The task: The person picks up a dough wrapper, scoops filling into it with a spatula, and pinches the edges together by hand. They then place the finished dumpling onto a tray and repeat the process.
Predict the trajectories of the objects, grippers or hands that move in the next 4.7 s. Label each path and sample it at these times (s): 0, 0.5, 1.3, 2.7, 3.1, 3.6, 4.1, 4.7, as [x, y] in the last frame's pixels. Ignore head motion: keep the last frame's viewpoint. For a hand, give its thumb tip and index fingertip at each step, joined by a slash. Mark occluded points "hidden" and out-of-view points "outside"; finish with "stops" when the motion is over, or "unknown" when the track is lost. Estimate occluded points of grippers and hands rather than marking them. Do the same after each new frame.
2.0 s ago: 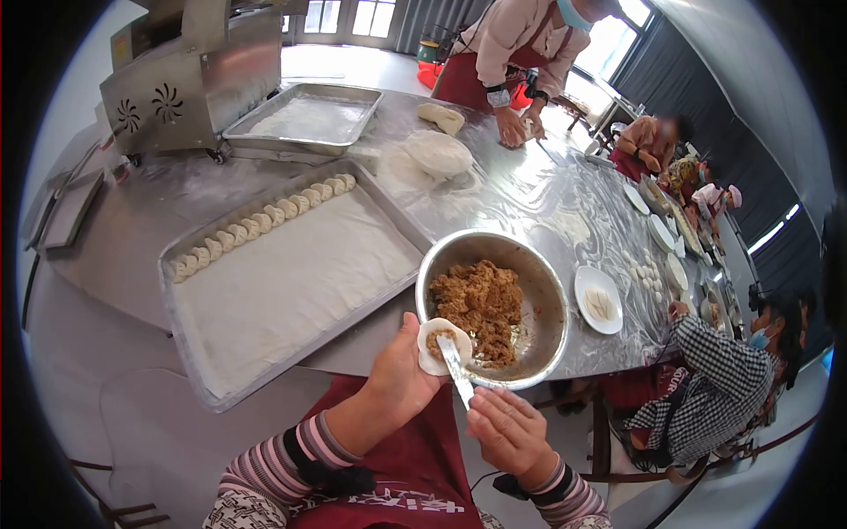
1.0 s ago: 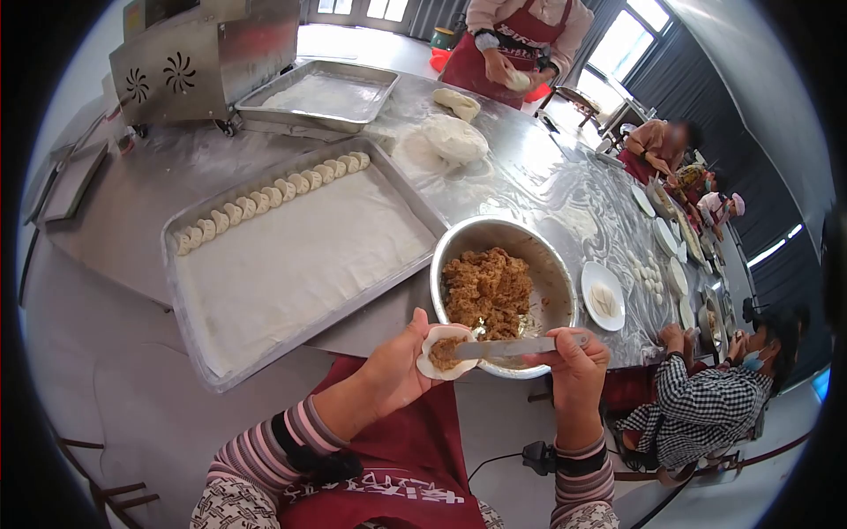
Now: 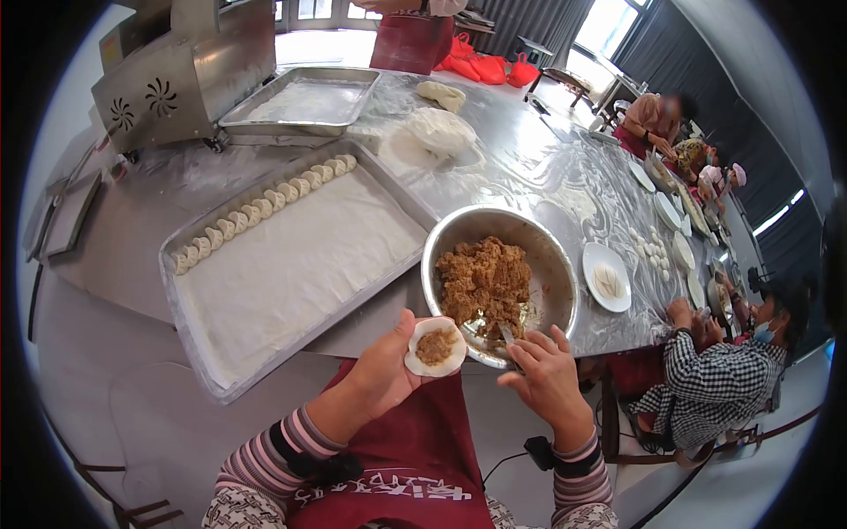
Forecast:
round dough dumpling wrapper: [435, 348] [443, 394] [437, 393] [434, 391] [440, 401] [440, 391] stops
left hand: [406, 310]/[453, 325] [458, 411]/[466, 378] [442, 406]/[447, 378] [441, 400]/[440, 376] [442, 406]/[453, 381] [437, 398]/[445, 374] [434, 396]/[433, 361] [441, 405]/[446, 368]
right hand: [498, 375]/[512, 348] [456, 398]/[459, 389] [452, 405]/[459, 390] [453, 397]/[460, 387] [455, 400]/[464, 391] [450, 396]/[459, 383] [446, 394]/[457, 384] [445, 397]/[457, 393]

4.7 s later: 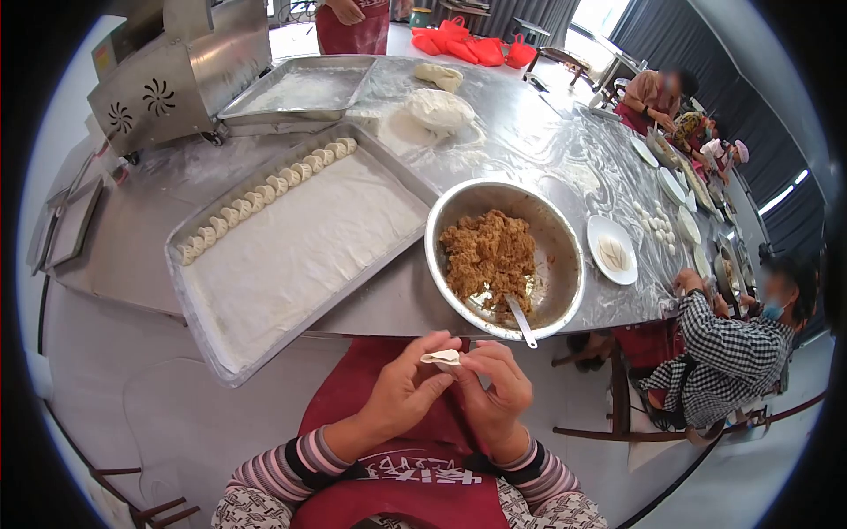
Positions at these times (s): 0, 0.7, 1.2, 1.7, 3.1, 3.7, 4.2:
round dough dumpling wrapper: [442, 358] [444, 371] [442, 362] [446, 372] [425, 364] [433, 357] [431, 357]
left hand: [448, 376]/[453, 337] [442, 379]/[463, 342] [449, 377]/[444, 328] [454, 382]/[462, 354] [443, 373]/[441, 338] [447, 369]/[448, 335] [433, 370]/[444, 331]
right hand: [453, 368]/[464, 362] [452, 373]/[459, 366] [447, 368]/[452, 362] [433, 383]/[436, 351] [419, 387]/[420, 362] [427, 372]/[433, 336] [439, 366]/[445, 330]

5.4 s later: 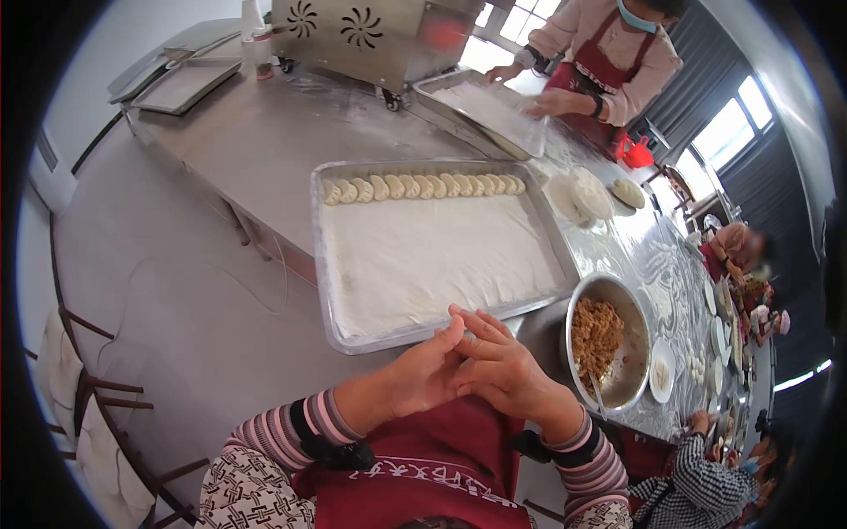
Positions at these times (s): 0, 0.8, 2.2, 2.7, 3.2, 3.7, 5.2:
round dough dumpling wrapper: hidden [365, 314] [333, 221] stops
flat metal spatula: [598, 394] [598, 394] [598, 394] [598, 394] [598, 394] [598, 394] [620, 378]
round dough dumpling wrapper: hidden hidden hidden hidden [658, 373] [672, 382] [540, 387]
left hand: [454, 310]/[499, 328] [329, 253]/[387, 276] [346, 360]/[384, 362] [538, 410]/[540, 407] unknown
right hand: [465, 384]/[464, 380] [371, 310]/[351, 282] [454, 324]/[463, 306] [634, 436]/[633, 436] [670, 370]/[674, 373] [681, 382]/[678, 380] [622, 374]/[624, 370]

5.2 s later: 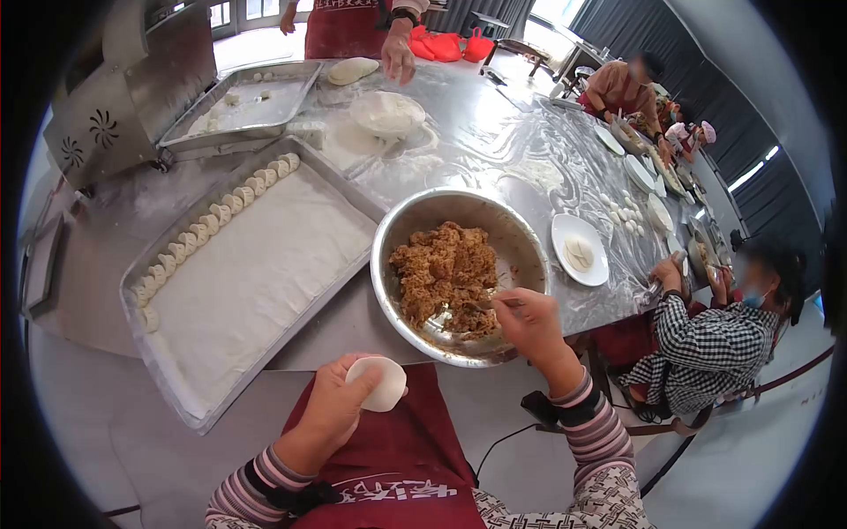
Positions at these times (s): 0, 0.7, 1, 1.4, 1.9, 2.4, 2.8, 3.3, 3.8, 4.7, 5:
flat metal spatula: [504, 305] [470, 313] [466, 315] [467, 316] [503, 363] [471, 332] [454, 324] [464, 307] [412, 389] [453, 348] [445, 359]
round dough dumpling wrapper: [377, 384] [372, 380] [373, 377] [392, 343] [384, 345] [372, 356] [373, 357] [377, 347] [381, 351] [380, 375] [383, 384]
left hand: [380, 368]/[387, 363] [369, 365]/[380, 360] [365, 361]/[381, 357] [354, 310]/[400, 314] [341, 314]/[388, 313] [330, 326]/[375, 329] [331, 328]/[374, 330] [338, 319]/[379, 320] [341, 322]/[382, 319] [338, 337]/[397, 344] [340, 341]/[400, 351]
right hand: [496, 306]/[496, 299] [484, 306]/[477, 304] [479, 312]/[474, 308] [502, 322]/[493, 316] [501, 380]/[498, 375] [474, 330]/[470, 322] [469, 325]/[463, 319] [508, 303]/[494, 303] [435, 440]/[430, 430] [504, 339]/[492, 337] [492, 344]/[480, 348]

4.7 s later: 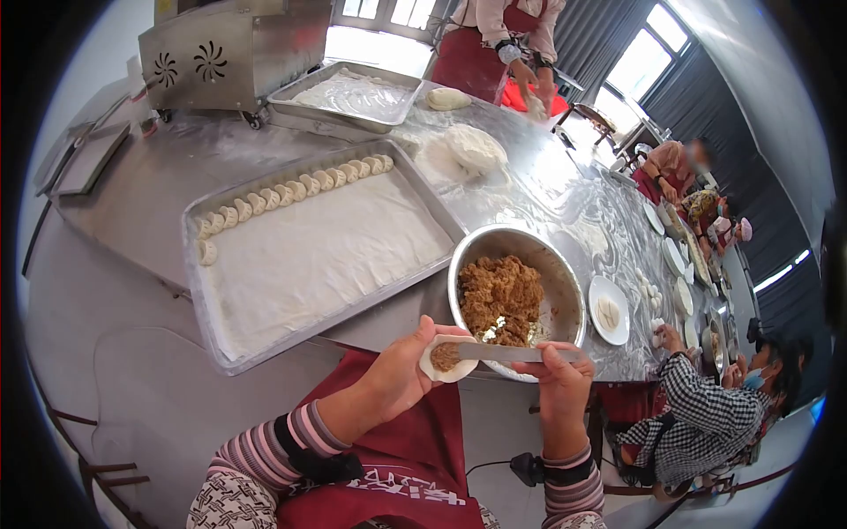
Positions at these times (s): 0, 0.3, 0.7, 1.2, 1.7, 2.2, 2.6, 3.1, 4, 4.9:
flat metal spatula: [506, 353] [499, 359] [498, 363] [528, 366] [522, 371] stops
round dough dumpling wrapper: [449, 357] [450, 364] [452, 367] [450, 370] [458, 386] [449, 378] [452, 391] [440, 381] [437, 387] [436, 375]
left hand: [425, 315]/[469, 335] [429, 317]/[471, 341] [434, 324]/[473, 346] [432, 330]/[468, 348] [436, 339]/[476, 361] [454, 398]/[461, 361] [456, 401]/[464, 368] [444, 391]/[451, 365] [446, 397]/[454, 373] [440, 385]/[448, 362]
right hand: [554, 349]/[544, 347] [546, 350]/[535, 352] [547, 352]/[538, 352] [516, 392]/[532, 372] [474, 411]/[481, 405] [472, 388]/[489, 373] [461, 397]/[474, 377] [457, 395]/[466, 384] [456, 390]/[466, 384] [452, 387]/[466, 380]

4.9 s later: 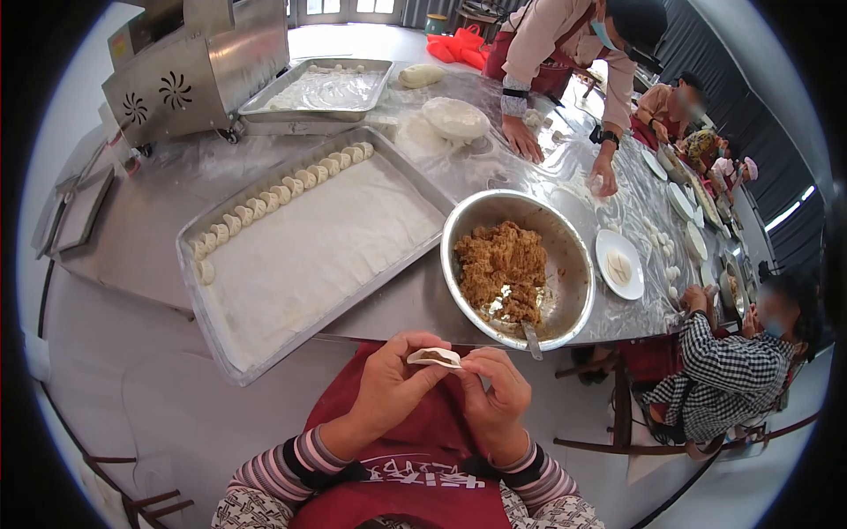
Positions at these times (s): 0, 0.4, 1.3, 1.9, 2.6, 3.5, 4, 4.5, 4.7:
round dough dumpling wrapper: [435, 358] [443, 361] [445, 369] [437, 371] [437, 364] [426, 367] [420, 368] [415, 365] [424, 360]
left hand: [442, 368]/[446, 343] [437, 367]/[447, 341] [429, 370]/[451, 343] [439, 379]/[449, 337] [446, 388]/[434, 331] [440, 383]/[448, 358] [438, 377]/[440, 343] [437, 373]/[436, 337] [439, 369]/[437, 334]
right hand: [453, 369]/[465, 360] [454, 364]/[462, 353] [453, 367]/[461, 363] [448, 376]/[451, 369] [440, 374]/[446, 365] [416, 387]/[416, 378] [414, 385]/[413, 368] [416, 382]/[418, 352] [420, 375]/[428, 334]

